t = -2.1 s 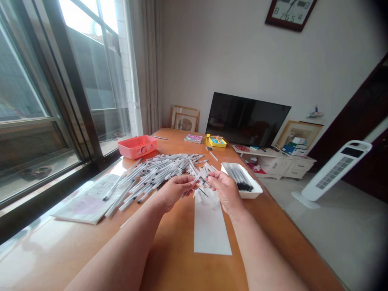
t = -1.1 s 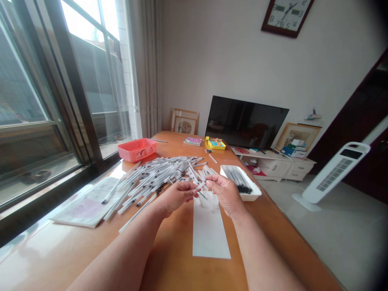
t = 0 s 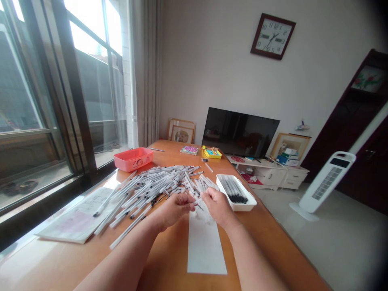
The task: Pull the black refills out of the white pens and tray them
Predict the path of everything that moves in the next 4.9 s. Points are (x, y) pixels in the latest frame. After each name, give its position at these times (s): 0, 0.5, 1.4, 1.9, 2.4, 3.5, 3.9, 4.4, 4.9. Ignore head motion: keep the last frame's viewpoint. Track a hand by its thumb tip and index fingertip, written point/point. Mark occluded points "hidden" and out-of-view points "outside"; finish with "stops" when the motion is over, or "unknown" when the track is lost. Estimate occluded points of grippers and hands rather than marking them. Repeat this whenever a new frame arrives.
right hand: (203, 193)/(209, 203) (201, 192)/(209, 203) (201, 192)/(207, 204) (204, 191)/(206, 202) (204, 190)/(206, 201) (206, 188)/(201, 189) (204, 189)/(203, 195) (207, 186)/(203, 191) (203, 189)/(203, 196)

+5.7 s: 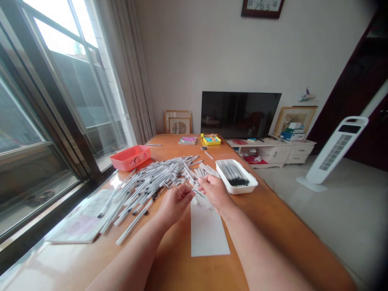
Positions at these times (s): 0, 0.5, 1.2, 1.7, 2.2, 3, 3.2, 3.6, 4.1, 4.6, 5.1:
white pen: (196, 187) (195, 186) (204, 182) (205, 182) (206, 181) (198, 178) (196, 179) (187, 182) (180, 185) stops
left hand: (196, 194)/(191, 201) (194, 190)/(196, 192) (186, 191)/(192, 186) (191, 197)/(197, 192) (191, 191)/(191, 190) (183, 183)/(182, 179) (183, 183)/(182, 180) (177, 180)/(175, 178) (173, 177)/(173, 177) (173, 177)/(174, 178) (175, 178)/(175, 181)
right hand: (199, 178)/(200, 185) (197, 178)/(196, 185) (218, 168)/(214, 175) (219, 167)/(216, 174) (220, 167)/(217, 174) (214, 168)/(211, 175) (212, 169)/(209, 175) (198, 180)/(201, 182) (186, 192)/(183, 189) (188, 189)/(184, 188) (186, 193)/(184, 193)

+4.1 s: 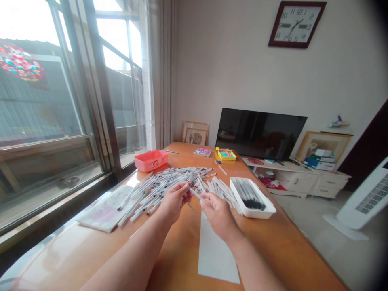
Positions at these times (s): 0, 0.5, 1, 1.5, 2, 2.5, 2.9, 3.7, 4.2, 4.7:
white pen: (196, 194) (197, 194) (196, 196) (196, 195) (205, 193) (212, 189) (222, 180) (255, 184) hidden hidden
left hand: (190, 185)/(190, 185) (192, 185)/(191, 185) (193, 186)/(192, 189) (192, 186)/(192, 190) (191, 186)/(189, 186) (202, 194)/(201, 196) (209, 195)/(210, 201) (200, 191)/(199, 196) stops
right hand: (202, 202)/(198, 198) (204, 200)/(200, 198) (202, 203)/(199, 202) (202, 202)/(199, 202) (208, 196)/(209, 187) (208, 195)/(204, 200) (217, 188)/(216, 192) (266, 192)/(263, 192) (265, 197)/(262, 195) (265, 196)/(264, 190)

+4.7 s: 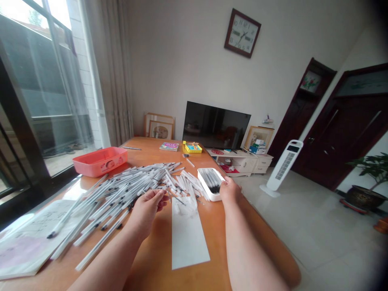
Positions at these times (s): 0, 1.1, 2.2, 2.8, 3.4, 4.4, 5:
thin black refill: (179, 201) (179, 201) (177, 200) (177, 195) (170, 200) hidden hidden
left hand: (167, 190)/(167, 195) (157, 185)/(155, 189) (162, 188)/(161, 194) (167, 192)/(167, 197) (168, 190)/(167, 197) (137, 181)/(136, 182) (133, 185)/(134, 184)
right hand: (226, 182)/(225, 177) (199, 188)/(198, 188) (185, 206)/(186, 207) (185, 200)/(185, 201) (178, 200)/(180, 203) (186, 192)/(185, 196) (191, 191)/(189, 193)

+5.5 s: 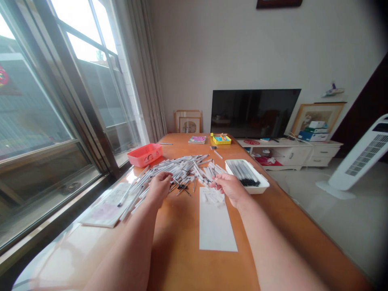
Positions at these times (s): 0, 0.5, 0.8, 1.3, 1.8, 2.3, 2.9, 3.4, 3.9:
white pen: hidden hidden hidden hidden hidden hidden hidden (185, 177) (179, 170)
left hand: (174, 177)/(174, 177) (170, 180)/(172, 177) (170, 181)/(171, 177) (171, 179)/(171, 176) (171, 178)/(171, 175) (176, 180)/(177, 178) (198, 191)/(201, 189) (189, 179)/(192, 175) (188, 173)/(187, 172)
right hand: (216, 181)/(214, 181) (218, 178)/(219, 181) (220, 177)/(220, 180) (224, 184)/(223, 186) (222, 188)/(220, 192) (220, 191)/(220, 193) (216, 193)/(214, 193) (217, 192)/(216, 192) (216, 187)/(215, 187)

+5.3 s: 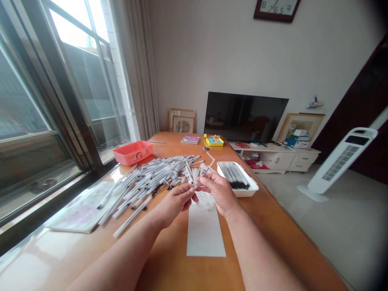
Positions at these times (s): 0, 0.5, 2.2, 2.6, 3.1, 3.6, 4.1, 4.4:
white pen: (206, 171) (196, 182) (190, 176) (191, 177) (191, 177) (190, 177) (187, 184) (186, 184)
left hand: (197, 188)/(198, 199) (194, 186)/(198, 193) (172, 181)/(173, 181) (177, 188)/(178, 190) (176, 190)/(176, 191) (178, 180)/(179, 177) (181, 180)/(183, 178) (182, 180)/(184, 178)
right hand: (202, 178)/(202, 181) (203, 179)/(199, 180) (197, 191)/(199, 195) (197, 191)/(199, 195) (197, 192)/(197, 195) (196, 194)/(196, 198) (193, 197)/(194, 201) (193, 196)/(193, 200)

